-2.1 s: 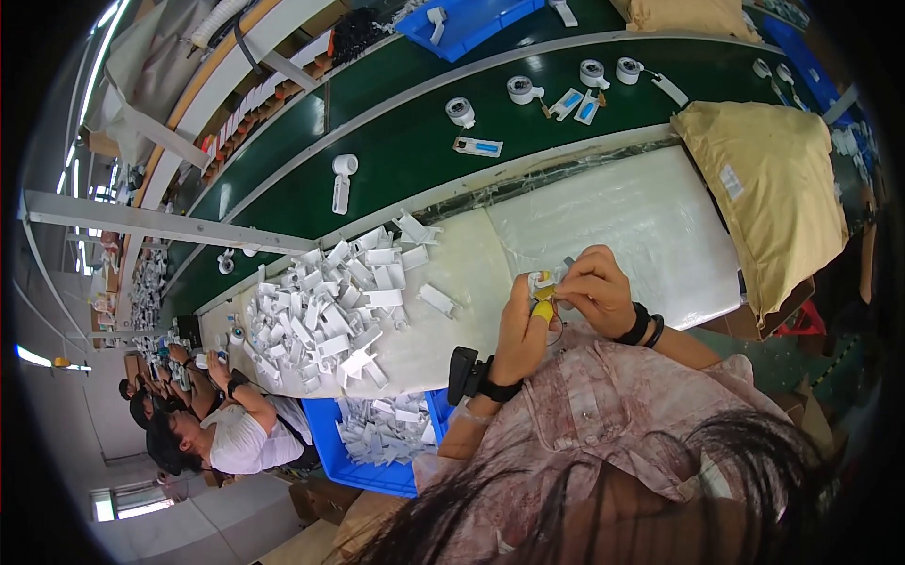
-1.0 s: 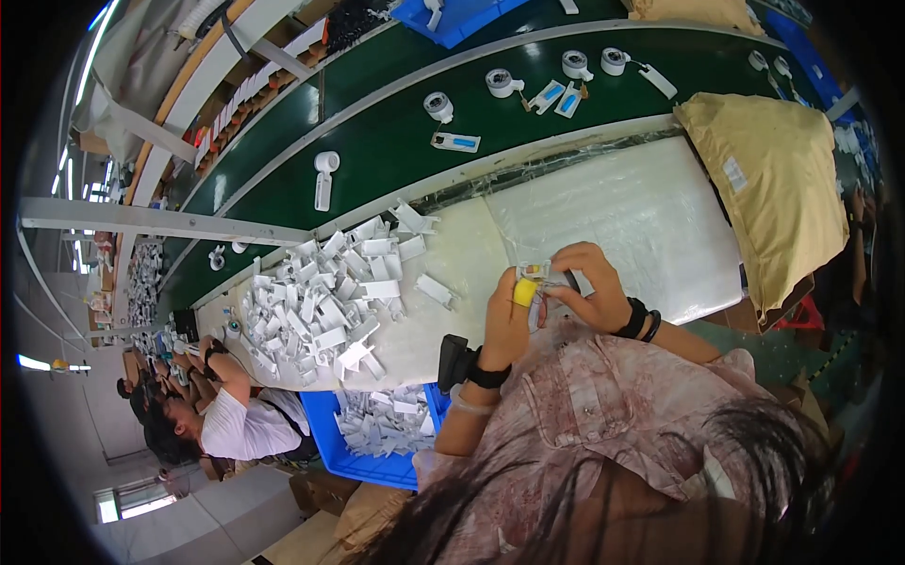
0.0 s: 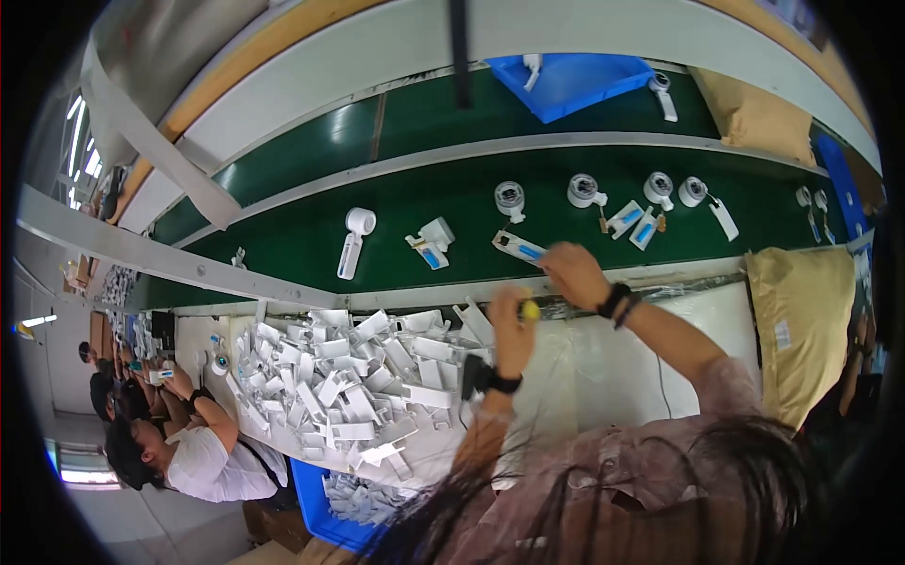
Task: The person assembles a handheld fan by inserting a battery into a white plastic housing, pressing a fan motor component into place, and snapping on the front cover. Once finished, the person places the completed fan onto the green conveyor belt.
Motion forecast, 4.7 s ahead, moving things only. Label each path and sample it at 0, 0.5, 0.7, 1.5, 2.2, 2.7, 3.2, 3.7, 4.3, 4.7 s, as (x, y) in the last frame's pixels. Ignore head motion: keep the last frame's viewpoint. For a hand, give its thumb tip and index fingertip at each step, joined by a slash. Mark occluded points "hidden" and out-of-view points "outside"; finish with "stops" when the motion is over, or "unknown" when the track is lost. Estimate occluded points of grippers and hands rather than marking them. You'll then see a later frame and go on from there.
white handheld fan assembly with blue battery: (513, 227) (496, 252) (562, 317) (681, 517) (709, 513) (709, 514) (703, 508) (698, 501) (695, 488) (688, 481)
left hand: (525, 313)/(519, 291) (529, 368)/(518, 342) (539, 362)/(503, 322) (610, 415)/(629, 405) (622, 452)/(633, 417) (628, 458)/(640, 423) (628, 456)/(637, 422) (633, 448)/(638, 419) stops
right hand: (550, 276)/(542, 269) (522, 248)/(519, 248) (567, 296)/(561, 290) (642, 425)/(646, 421) (650, 450)/(658, 450) stops

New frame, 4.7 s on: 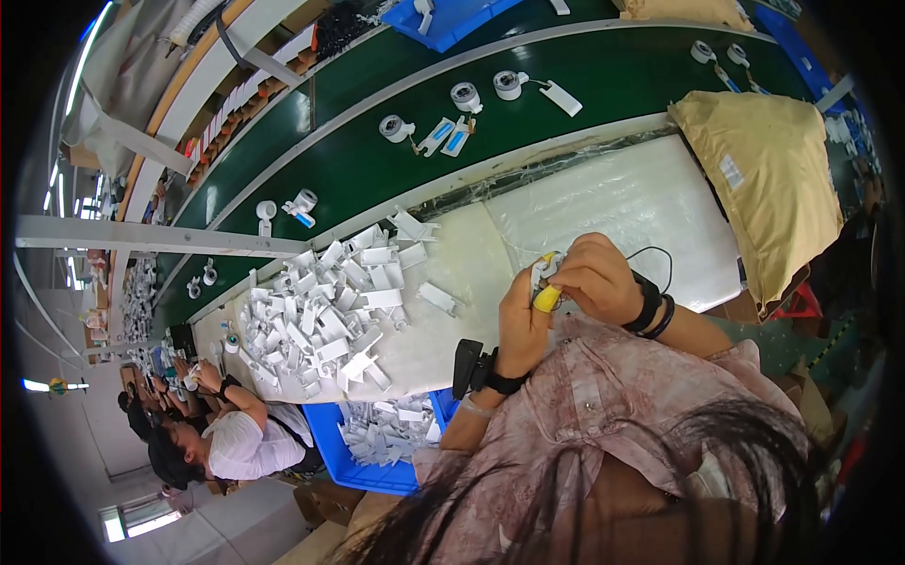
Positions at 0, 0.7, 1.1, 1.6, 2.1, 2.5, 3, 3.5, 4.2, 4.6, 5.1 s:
white handheld fan assembly with blue battery: (546, 273) (469, 227) (342, 188) (269, 216) stops
white handheld fan assembly with blue battery: (416, 134) (416, 134) (416, 134) (389, 144) (483, 203) (515, 259) (543, 273) (538, 277) (545, 269) stops
left hand: (547, 286)/(547, 258) (447, 224)/(439, 205) (380, 185)/(360, 171) (410, 157)/(404, 152) (496, 208)/(475, 187) (506, 272)/(511, 245) (548, 287)/(532, 250) (519, 267)/(531, 258) (539, 294)/(540, 259) (542, 294)/(541, 259) (543, 281)/(542, 262)
right hand: (560, 288)/(557, 279) (527, 257)/(524, 245) (534, 255)/(531, 249) (526, 257)/(525, 254) (496, 237)/(493, 217) (536, 257)/(540, 253) (549, 272)/(549, 260) (563, 265)/(560, 255) (562, 279)/(558, 275) stops

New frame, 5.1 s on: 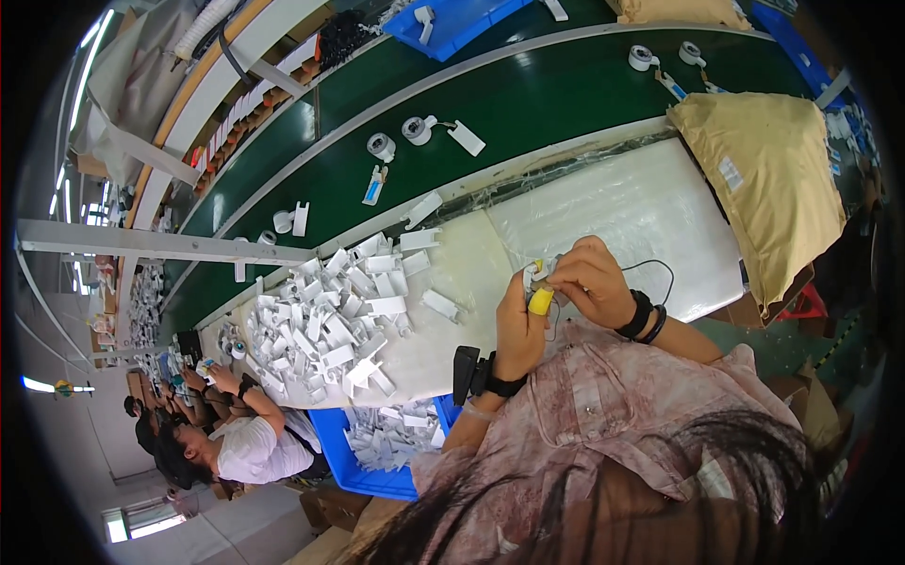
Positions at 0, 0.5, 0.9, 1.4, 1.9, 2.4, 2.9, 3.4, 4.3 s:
white handheld fan assembly with blue battery: (540, 277) (533, 265) (524, 265) (500, 251) (356, 202) (259, 204) stops
white handheld fan assembly with blue battery: (379, 167) (379, 167) (379, 167) (379, 167) (379, 167) (315, 176) (322, 170) (489, 233) (517, 273)
left hand: (542, 287)/(541, 268) (541, 285)/(542, 268) (539, 291)/(540, 269) (527, 276)/(529, 260) (355, 207)/(349, 197) (355, 206)/(341, 201) (381, 191)/(378, 184) (491, 257)/(497, 230) (513, 274)/(520, 261)
right hand: (558, 284)/(556, 279) (556, 286)/(551, 277) (552, 288)/(547, 278) (538, 274)/(535, 267) (534, 261)/(530, 254) (529, 263)/(524, 259) (527, 264)/(522, 258) (530, 256)/(528, 247) (549, 266)/(554, 254)

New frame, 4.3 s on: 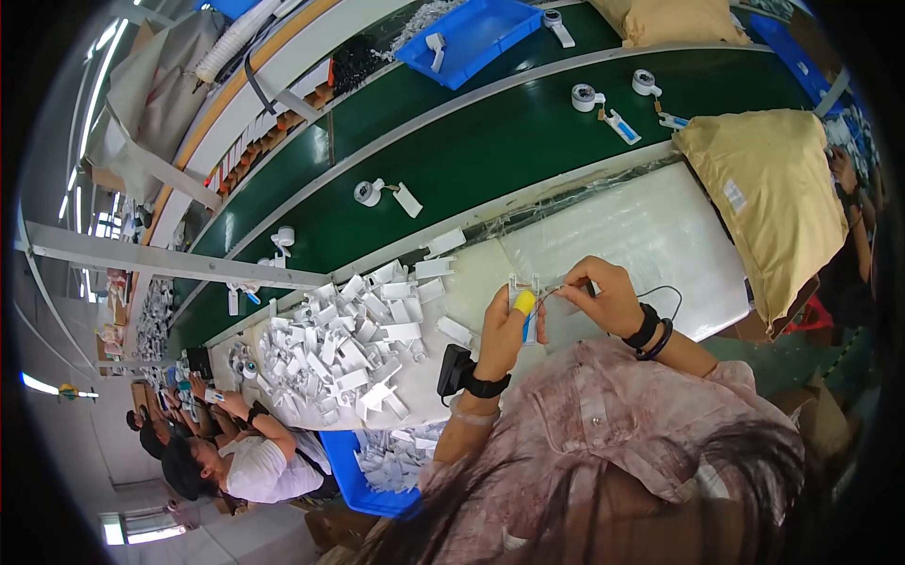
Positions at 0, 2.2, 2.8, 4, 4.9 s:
white handheld fan assembly with blue battery: (534, 304) (547, 299) (550, 308) (553, 310) (544, 308)
left hand: (528, 303)/(534, 290) (548, 317)/(542, 286) (558, 326)/(542, 291) (566, 328)/(542, 291) (547, 323)/(540, 294)
right hand: (562, 294)/(567, 283) (563, 309)/(561, 302) (566, 319)/(562, 312) (575, 318)/(569, 313) (562, 317)/(557, 310)

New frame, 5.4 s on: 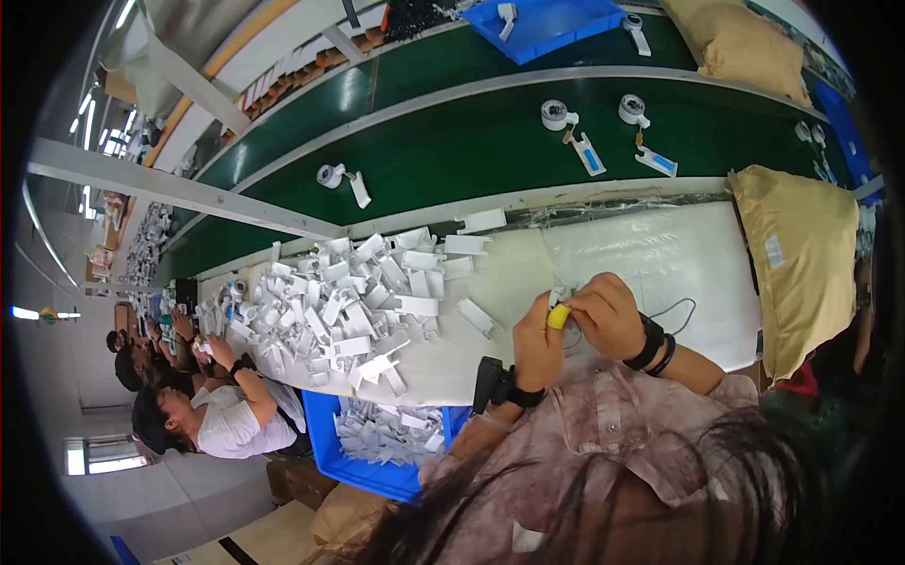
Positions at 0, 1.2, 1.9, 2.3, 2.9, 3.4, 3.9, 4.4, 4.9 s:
white handheld fan assembly with blue battery: (560, 299) (411, 158) stops
white handheld fan assembly with blue battery: (345, 182) (330, 184) (554, 259) (666, 313) (678, 322) (683, 335) stops
left hand: (556, 308)/(560, 292) (351, 192)/(342, 192) (530, 293)/(540, 266) (590, 302)/(604, 271) (620, 312)/(621, 292) (618, 338)/(622, 298) (620, 339)/(631, 304) (625, 340)/(631, 307) (627, 338)/(625, 310)
right hand: (574, 311)/(572, 300) (487, 206)/(483, 200) (554, 267)/(551, 254) (634, 309)/(625, 317) (650, 310)/(656, 306) (643, 330)/(653, 326) stops

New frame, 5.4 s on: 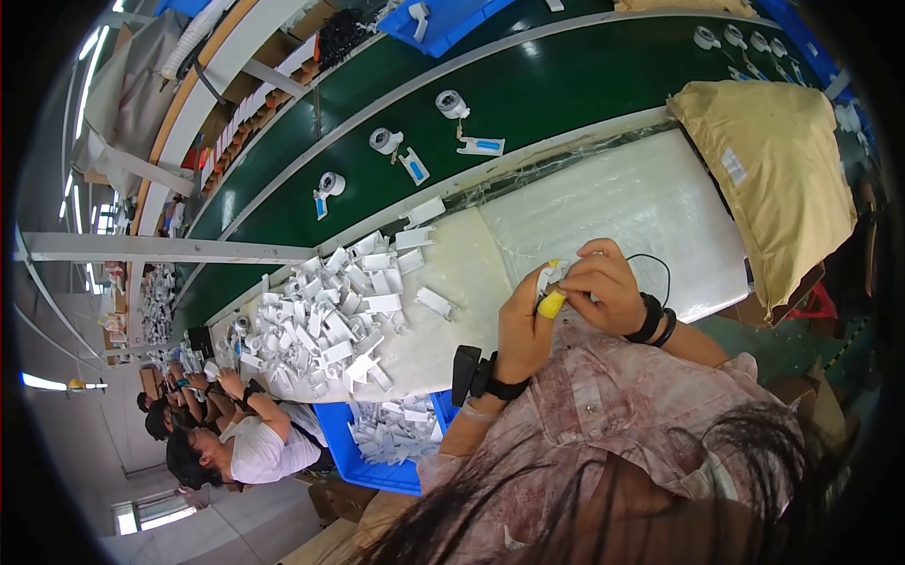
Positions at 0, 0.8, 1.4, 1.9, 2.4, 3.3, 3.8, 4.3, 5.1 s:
white handheld fan assembly with blue battery: (553, 278) (555, 274) (558, 283) (554, 282) (514, 257) (493, 242) (483, 217) (470, 107) (470, 107)
white handheld fan assembly with blue battery: (399, 154) (399, 154) (399, 154) (399, 154) (399, 154) (399, 154) (399, 154) (334, 176) (358, 180)
left hand: (552, 294)/(549, 268) (566, 301)/(549, 264) (562, 301)/(553, 267) (556, 300)/(552, 273) (530, 281)/(526, 253) (529, 282)/(520, 248) (470, 223)/(467, 200) (366, 206)/(350, 212) (468, 282)/(483, 250)
right hand: (565, 294)/(567, 286) (574, 296)/(571, 288) (576, 299)/(572, 292) (571, 298)/(568, 290) (542, 279)/(536, 267) (513, 287)/(497, 245) (519, 239)/(509, 216) (536, 143)/(541, 132) (495, 247)/(478, 228)

